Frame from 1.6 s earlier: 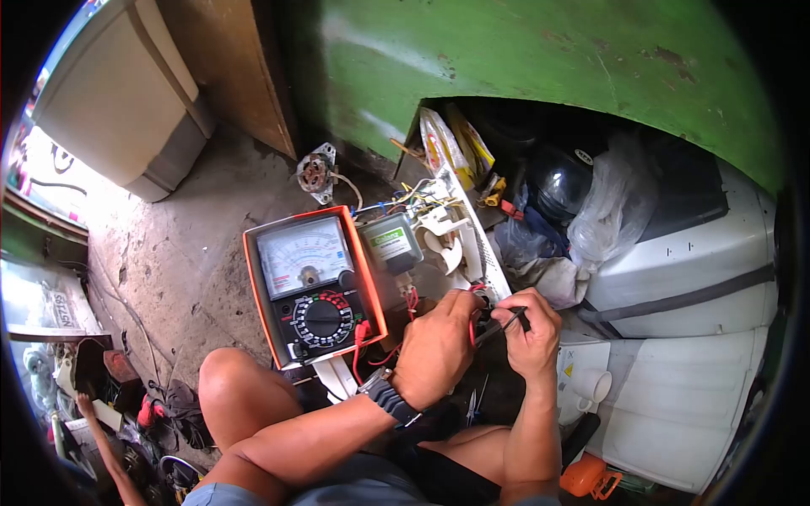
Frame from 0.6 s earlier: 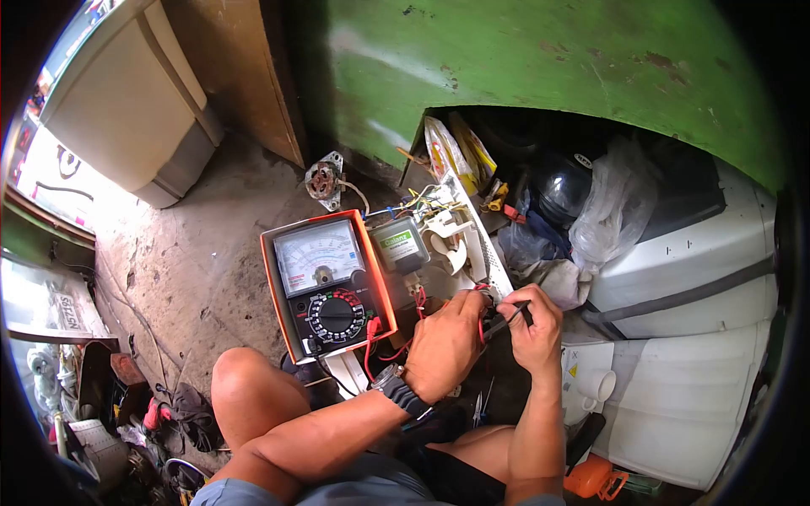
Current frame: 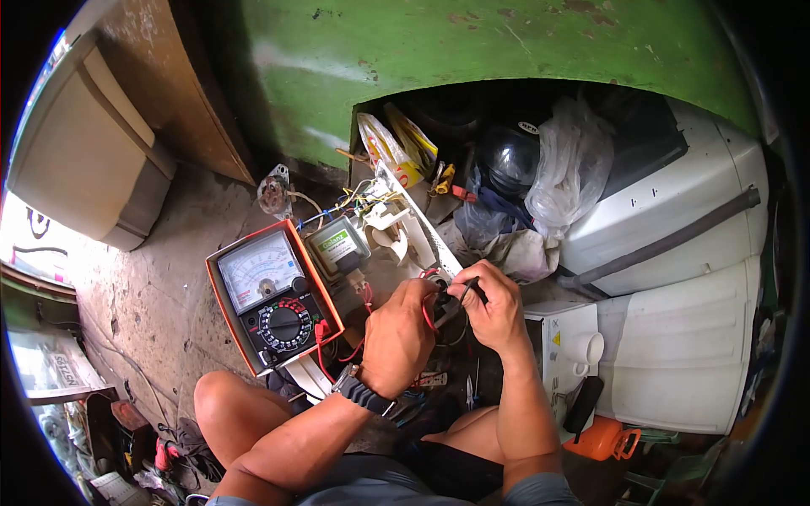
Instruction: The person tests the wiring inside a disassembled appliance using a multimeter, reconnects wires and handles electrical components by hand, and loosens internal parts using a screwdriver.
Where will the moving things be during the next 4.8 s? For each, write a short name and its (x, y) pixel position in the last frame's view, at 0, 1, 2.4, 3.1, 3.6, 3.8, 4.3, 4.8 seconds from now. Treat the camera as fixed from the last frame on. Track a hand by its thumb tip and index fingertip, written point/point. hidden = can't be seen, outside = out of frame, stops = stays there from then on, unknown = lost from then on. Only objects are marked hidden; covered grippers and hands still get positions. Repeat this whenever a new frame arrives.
black test probe with lead: (466, 285) (461, 287) (475, 276) (482, 275) (476, 282) (473, 284) stops
right hand: (448, 287)/(460, 282) (446, 290)/(455, 283) (457, 275)/(467, 270) (475, 268)/(477, 273) unknown

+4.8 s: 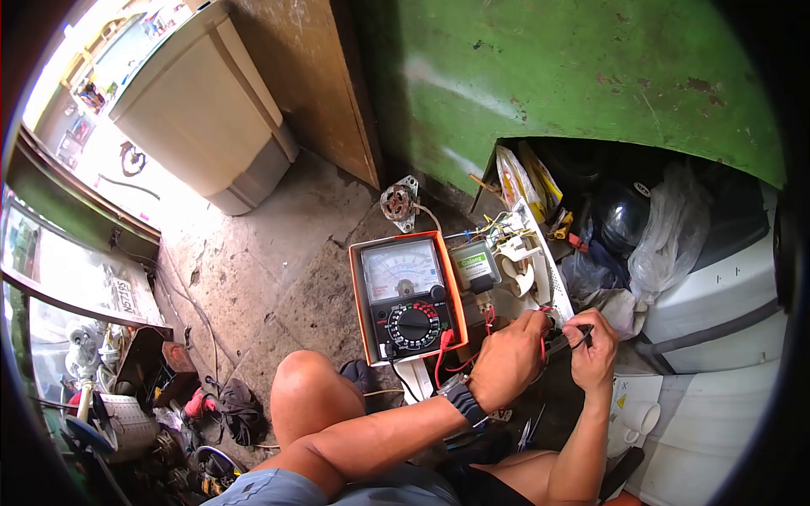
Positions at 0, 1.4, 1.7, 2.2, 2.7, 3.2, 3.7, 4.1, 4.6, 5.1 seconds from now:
red test probe with lead: (543, 340) (550, 344) (551, 343) (534, 338) (540, 358) (541, 357) (547, 357) (548, 356) (538, 328) (541, 331)
left hand: (530, 343)/(540, 324) (540, 340)/(545, 328) (538, 342)/(544, 327) (547, 340)/(543, 331) (544, 349)/(546, 341) (545, 349)/(548, 339) (540, 351)/(544, 342) (542, 348)/(544, 338) (547, 330)/(544, 323) (543, 332)/(545, 323)
right hand: (563, 324)/(572, 325) (566, 326)/(571, 323) (565, 326)/(571, 322) (584, 314)/(586, 314) (578, 318)/(585, 317) (573, 318)/(581, 316) (567, 317)/(575, 316) (565, 317)/(573, 315) (579, 325)/(587, 326) (575, 325)/(584, 322)

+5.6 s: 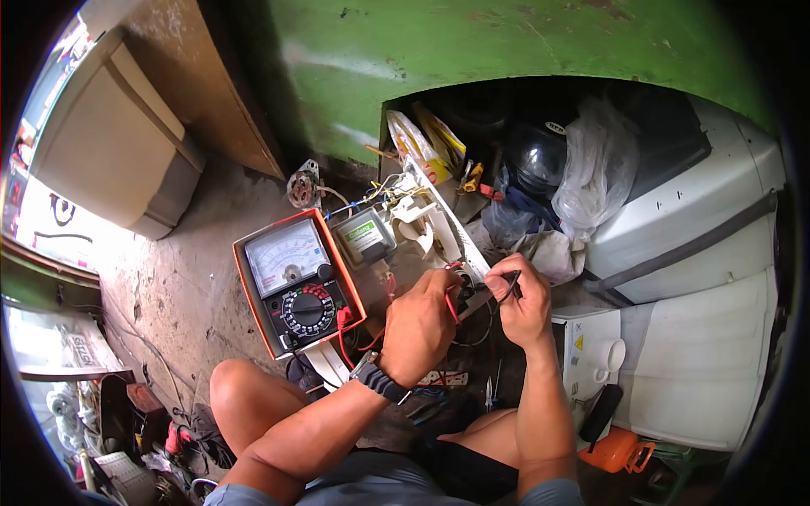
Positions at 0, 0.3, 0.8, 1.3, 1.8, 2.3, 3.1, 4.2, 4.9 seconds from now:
analog multimeter in orange box: (299, 282) (299, 282) (299, 282) (299, 282) (299, 282) (299, 282) (295, 300) outside (438, 502)
red test probe with lead: (448, 299) (454, 303) (457, 300) (460, 313) (444, 422) (426, 456) (479, 447) (474, 444) (475, 482)
black test probe with lead: (501, 278) (498, 279) (489, 282) (515, 286) (459, 418) (441, 451) (489, 452) (498, 440) hidden
left hand: (451, 293)/(452, 282) (444, 304)/(453, 282) (445, 303)/(449, 285) (465, 304)/(466, 286) (451, 427)/(448, 375) (396, 469)/(418, 432) (271, 329)/(282, 318) outside/(285, 491) (378, 491)/(399, 440)
right hand: (486, 275)/(496, 274) (482, 277)/(490, 277) (473, 280)/(486, 277) (511, 277)/(515, 277) (444, 447)/(458, 416) (448, 459)/(453, 449) (498, 455)/(501, 448) (497, 447)/(506, 438) (495, 479)/(498, 466)

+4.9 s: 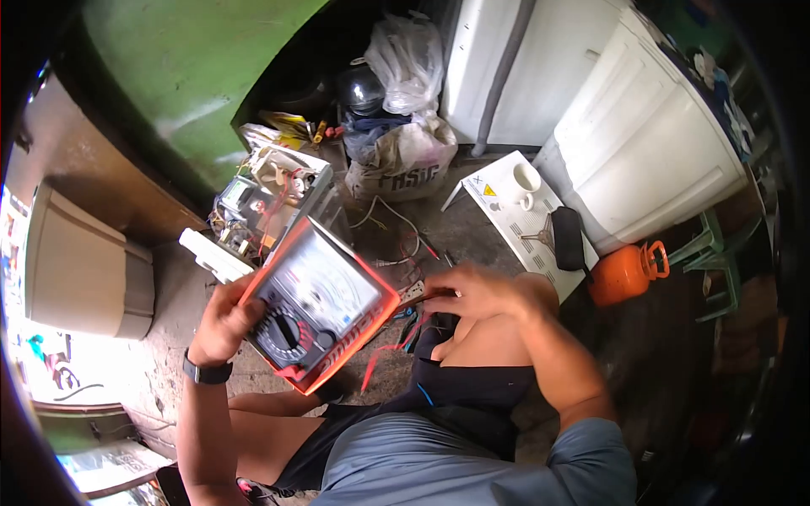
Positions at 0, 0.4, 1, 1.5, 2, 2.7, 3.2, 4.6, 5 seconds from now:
analog multimeter in orange box: (316, 305) (393, 340) (462, 218) (615, 206) (574, 240) (554, 238) (553, 225) stops
red test probe with lead: (415, 324) (405, 289) (477, 276) (600, 239) hidden hidden hidden hidden hidden
left hand: (259, 307)/(278, 276) (364, 310)/(380, 298) (427, 226)/(426, 193) (459, 263)/(454, 231) (365, 315)/(371, 284) (240, 205)/(242, 199) (281, 182)/(284, 168) (283, 184)/(289, 183) (284, 185)/(290, 181)
right hand: (429, 308)/(427, 298) (407, 297)/(405, 284) (492, 246)/(474, 248) (616, 229)/(604, 233) (576, 249)/(568, 254) (562, 207)/(570, 201) (323, 168)/(318, 157) (300, 176)/(298, 172) (304, 176)/(300, 171)

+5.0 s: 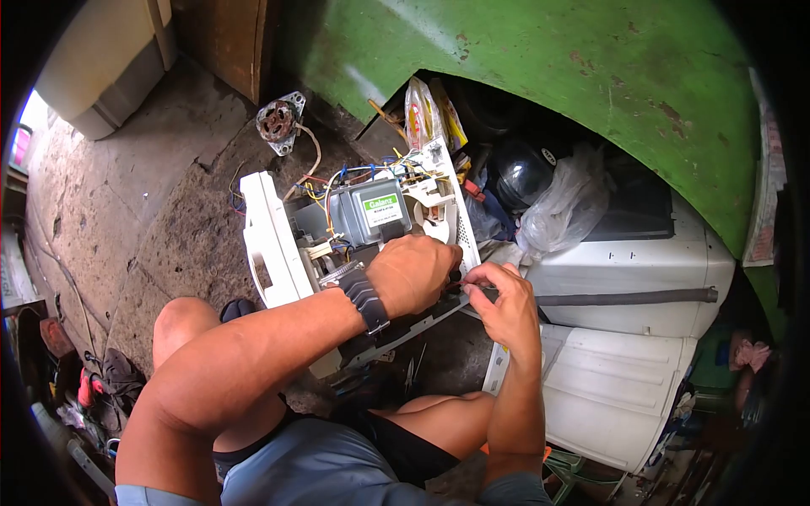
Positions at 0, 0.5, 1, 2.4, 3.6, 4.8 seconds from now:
left hand: (443, 273)/(446, 267) (443, 282)/(438, 275) (444, 280)/(436, 273) (443, 285)/(439, 275) (457, 275)/(449, 269) (461, 274)/(453, 271)
right hand: (469, 288)/(471, 279) (470, 285)/(473, 280) (467, 284)/(469, 279) (475, 304)/(472, 287) (453, 342)/(478, 307) (455, 343)/(478, 314)

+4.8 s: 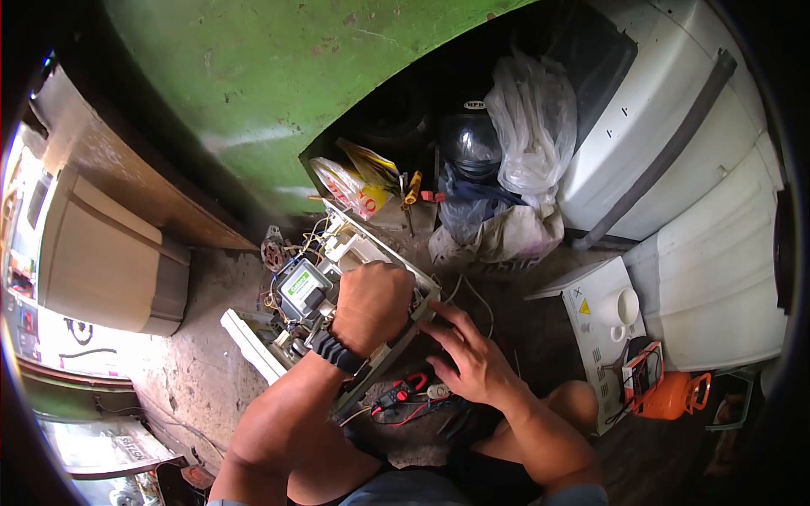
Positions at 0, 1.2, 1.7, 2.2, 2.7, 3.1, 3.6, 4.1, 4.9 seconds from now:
red appliance wire with connector: (413, 293) (386, 306) (386, 306) (395, 301) (405, 297) (403, 287) (398, 290) (397, 291) (371, 311)
left hand: (400, 294)/(396, 295) (416, 292)/(394, 287) (405, 284)/(393, 280) (385, 291)/(392, 284) (387, 298)/(390, 293) (385, 297)/(388, 294) (382, 293)/(384, 294) (385, 294)/(385, 296) (341, 309)/(347, 298)
right hand: (433, 359)/(424, 323) (449, 361)/(441, 326) (453, 361)/(446, 326) (445, 356)/(437, 320) (446, 292)/(436, 273) (403, 286)/(392, 277) (404, 287)/(398, 280) (403, 290)/(397, 283) (391, 297)/(386, 285)

